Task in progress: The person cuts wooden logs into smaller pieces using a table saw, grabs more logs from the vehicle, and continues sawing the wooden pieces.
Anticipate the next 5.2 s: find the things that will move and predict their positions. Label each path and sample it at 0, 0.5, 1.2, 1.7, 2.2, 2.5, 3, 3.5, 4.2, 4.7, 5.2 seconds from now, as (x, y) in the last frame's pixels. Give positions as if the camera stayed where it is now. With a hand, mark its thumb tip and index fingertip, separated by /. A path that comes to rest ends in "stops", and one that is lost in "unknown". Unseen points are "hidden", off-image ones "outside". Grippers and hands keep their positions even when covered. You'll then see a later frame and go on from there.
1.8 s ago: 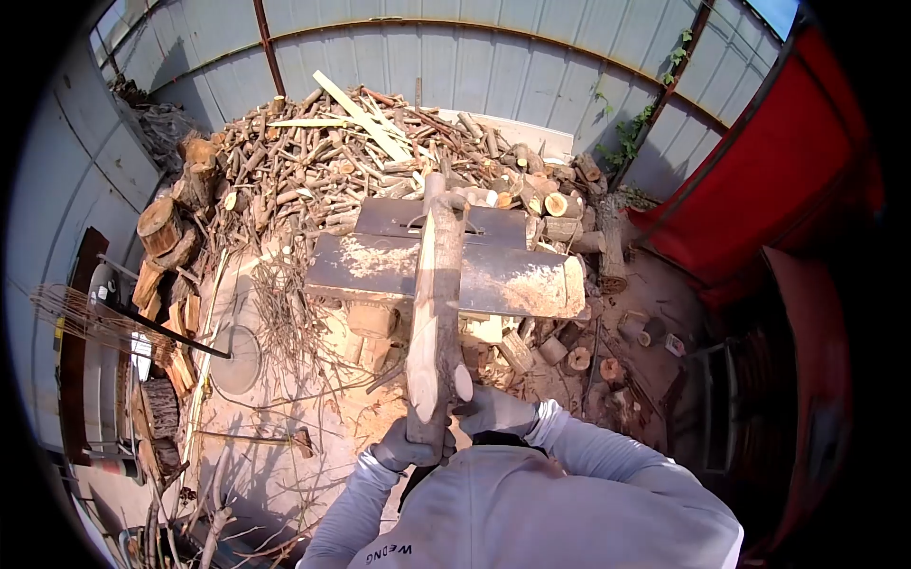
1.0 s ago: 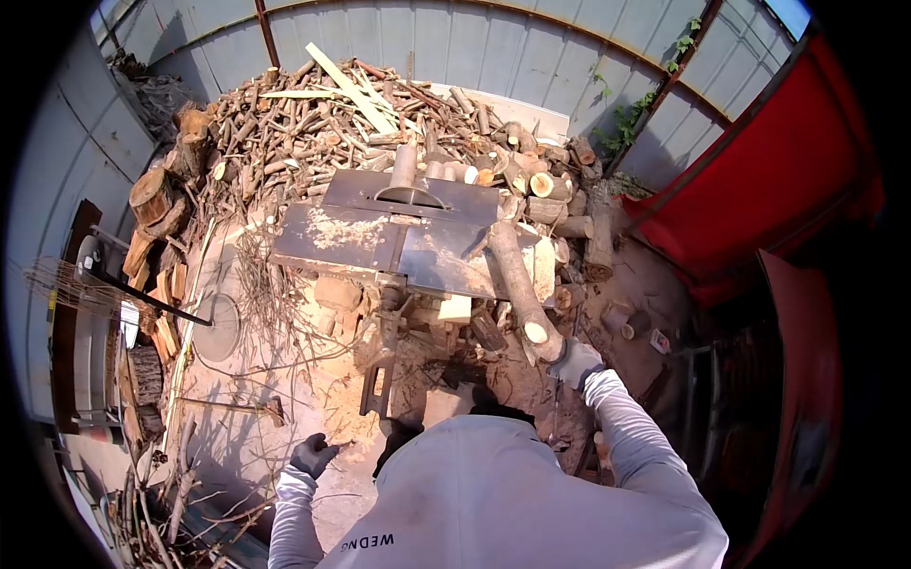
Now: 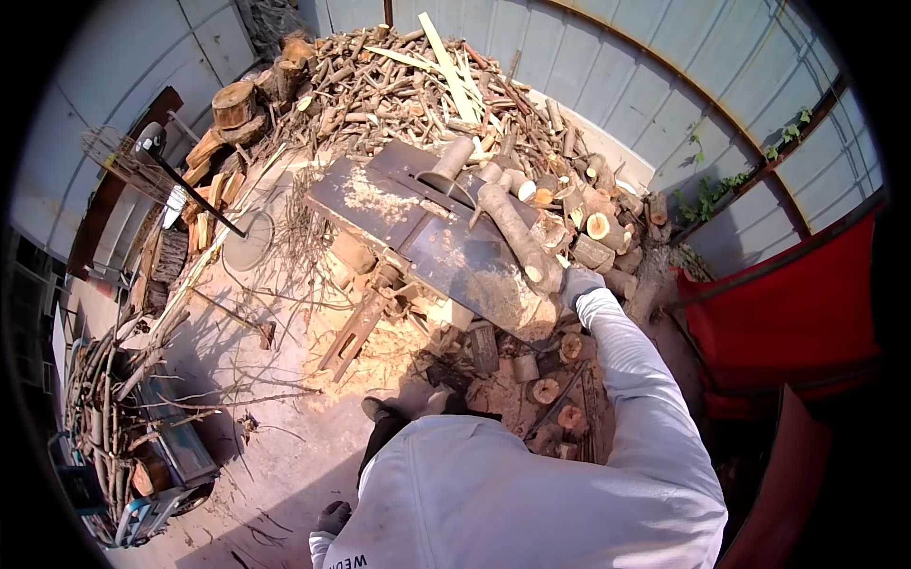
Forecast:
short knotty log: (518, 238) (515, 234) (496, 290) (505, 273) (478, 284) (490, 256) (479, 230) (484, 223) (470, 210) (464, 208) (454, 200)
left hand: (346, 504)/(344, 501) (342, 493)/(338, 490) (343, 481)/(339, 478) (310, 448)/(309, 444) (259, 426)/(261, 422) (269, 441)/(273, 441) (268, 436)/(270, 432) (271, 437)/(273, 435) (287, 450)/(289, 448) stops
right hand: (562, 292)/(571, 278) (562, 287)/(567, 276) (533, 364)/(548, 339) (500, 357)/(525, 346) (461, 352)/(490, 351) (462, 327)/(490, 328) (453, 287)/(465, 289) (444, 276)/(453, 286) (429, 265)/(440, 271) (420, 264)/(430, 266) (409, 257)/(429, 261)

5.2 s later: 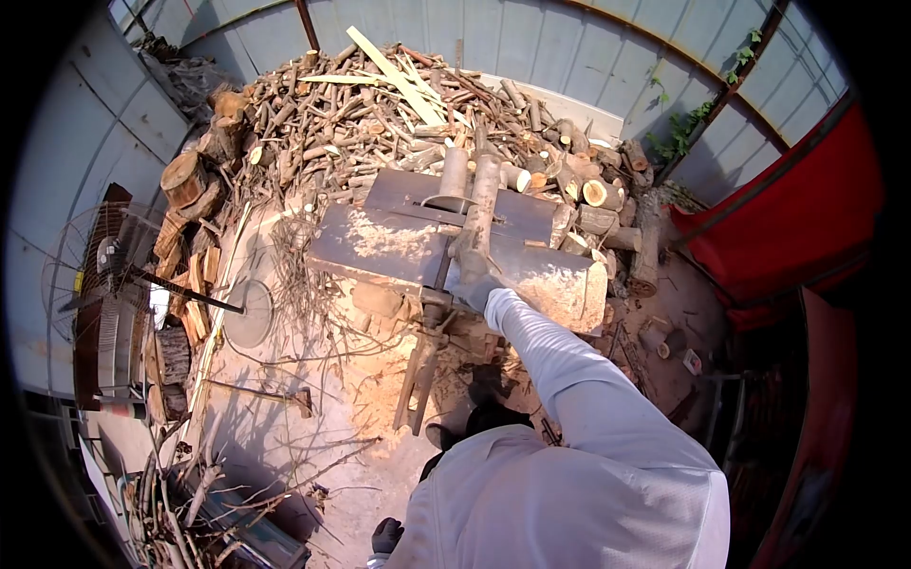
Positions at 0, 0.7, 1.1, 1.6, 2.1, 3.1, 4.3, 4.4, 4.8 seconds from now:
short knotty log: (478, 219) (463, 279) (473, 147) (450, 180) hidden hidden hidden hidden hidden
left hand: (391, 520)/(390, 517) (401, 519)/(399, 516) (388, 519)/(384, 514) (431, 553)/(429, 549) outside outside outside outside outside
right hand: (454, 293)/(470, 287) (502, 343)/(511, 312) (521, 161)/(539, 150) (500, 446)/(504, 432) (410, 530)/(408, 513) outside/(236, 568) unknown

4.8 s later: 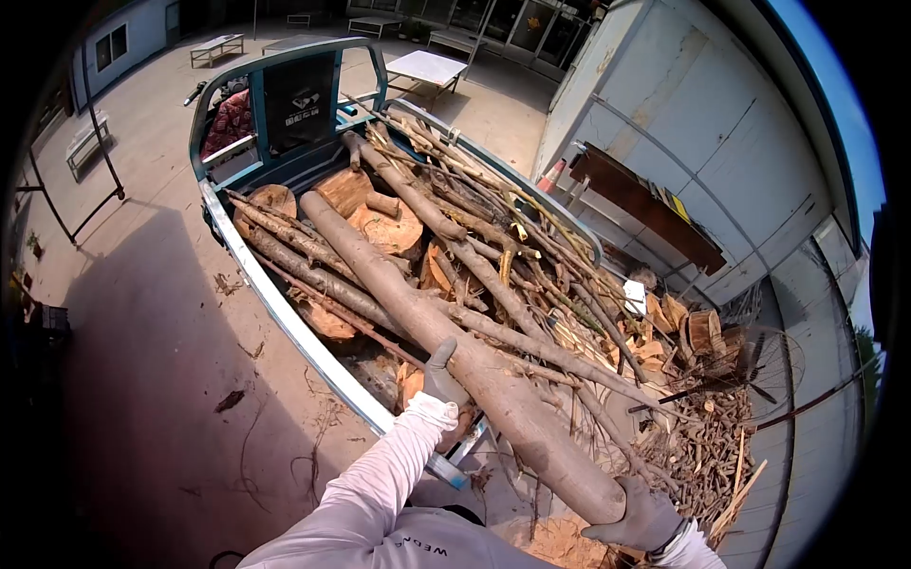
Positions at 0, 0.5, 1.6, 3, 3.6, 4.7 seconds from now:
long thick smooth-barked log: (444, 344) (535, 466) outside outside outside outside
left hand: (452, 343)/(465, 334) (569, 550)/(586, 516) unknown
right hand: (589, 535)/(621, 482) outside outside outside outside outside

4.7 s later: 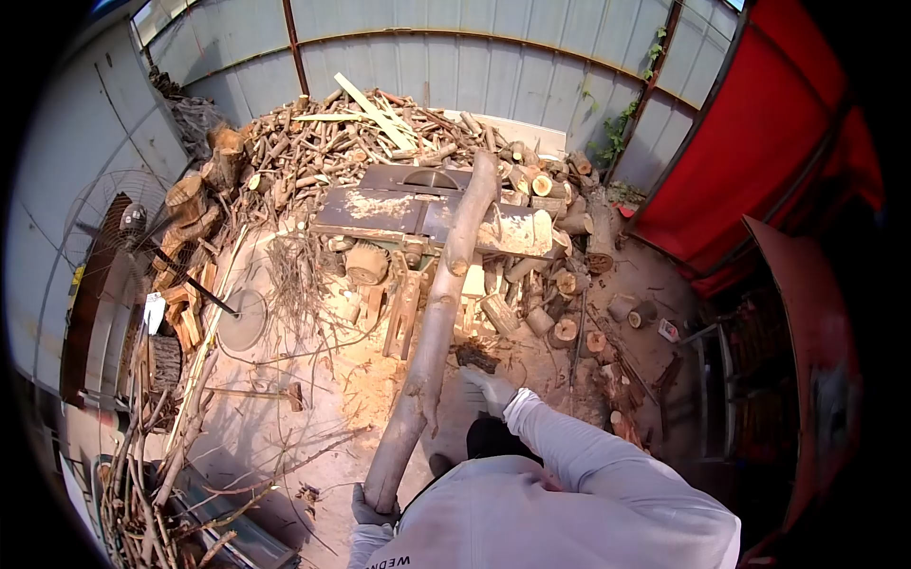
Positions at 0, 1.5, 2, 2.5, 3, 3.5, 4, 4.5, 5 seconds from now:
long thick smooth-barked log: (441, 313) (436, 295) (430, 291) (420, 292) (414, 292) (404, 291) (385, 317) (449, 303) (455, 280)
left hand: (353, 485)/(371, 482) (378, 502)/(399, 495) (367, 498)/(390, 494) (358, 495)/(379, 491) (352, 494)/(371, 490) (347, 495)/(362, 490) (351, 514)/(362, 507) (369, 469)/(383, 465) (398, 439)/(412, 433)
right hand: (466, 399)/(459, 377) (431, 352)/(422, 331) (418, 330)/(412, 331) (414, 348)/(403, 328) (406, 349)/(396, 326) (397, 342)/(385, 312) (385, 359)/(372, 336) (439, 306)/(439, 297) (446, 292)/(441, 298)

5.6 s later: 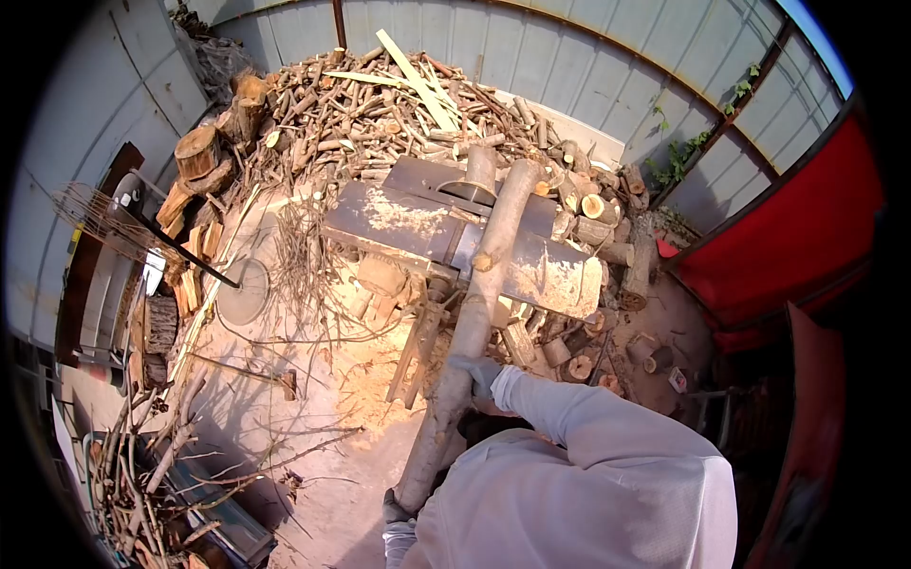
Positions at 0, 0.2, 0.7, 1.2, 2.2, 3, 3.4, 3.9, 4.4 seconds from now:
long thick smooth-barked log: (471, 330) (468, 328) (459, 324) (455, 323) (450, 322) (407, 349) (488, 344) (498, 303) (491, 296)
left hand: (387, 487)/(401, 481) (383, 488)/(398, 482) (379, 486)/(395, 479) (374, 487)/(389, 479) (369, 487)/(383, 480) (345, 516)/(359, 508) (385, 463)/(410, 459) (457, 446)/(453, 436) (459, 442)/(452, 432)
right hand: (454, 380)/(447, 360) (451, 374)/(444, 357) (442, 369)/(433, 357) (438, 361)/(427, 355) (432, 357)/(424, 355) (398, 409)/(385, 395) (476, 355)/(471, 348) (489, 319)/(487, 322) (476, 333)/(472, 329)

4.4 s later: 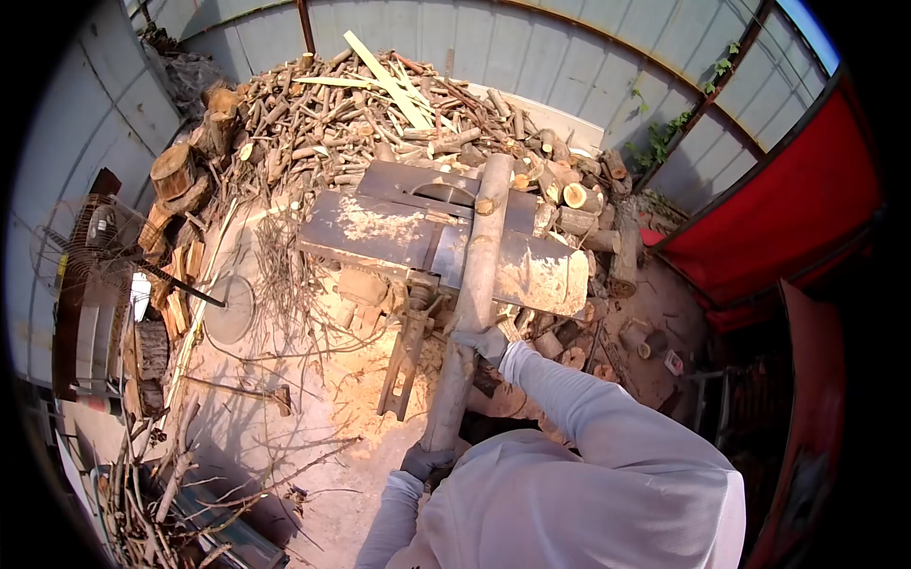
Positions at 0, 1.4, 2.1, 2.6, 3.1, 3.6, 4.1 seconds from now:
long thick smooth-barked log: (474, 302) (483, 303) (473, 300) (460, 294) (450, 295) (438, 291) (433, 289)
left hand: (453, 453)/(446, 442) (458, 453)/(448, 443) (451, 450)/(445, 438) (440, 445)/(434, 434) (430, 444)/(424, 434) (421, 441)/(411, 430) (411, 439)/(406, 430)
right hand: (462, 340)/(457, 336) (473, 344)/(466, 341) (460, 337)/(455, 334) (452, 338)/(441, 334) (430, 334)/(435, 335) (418, 333)/(429, 336) (408, 329)/(422, 333)

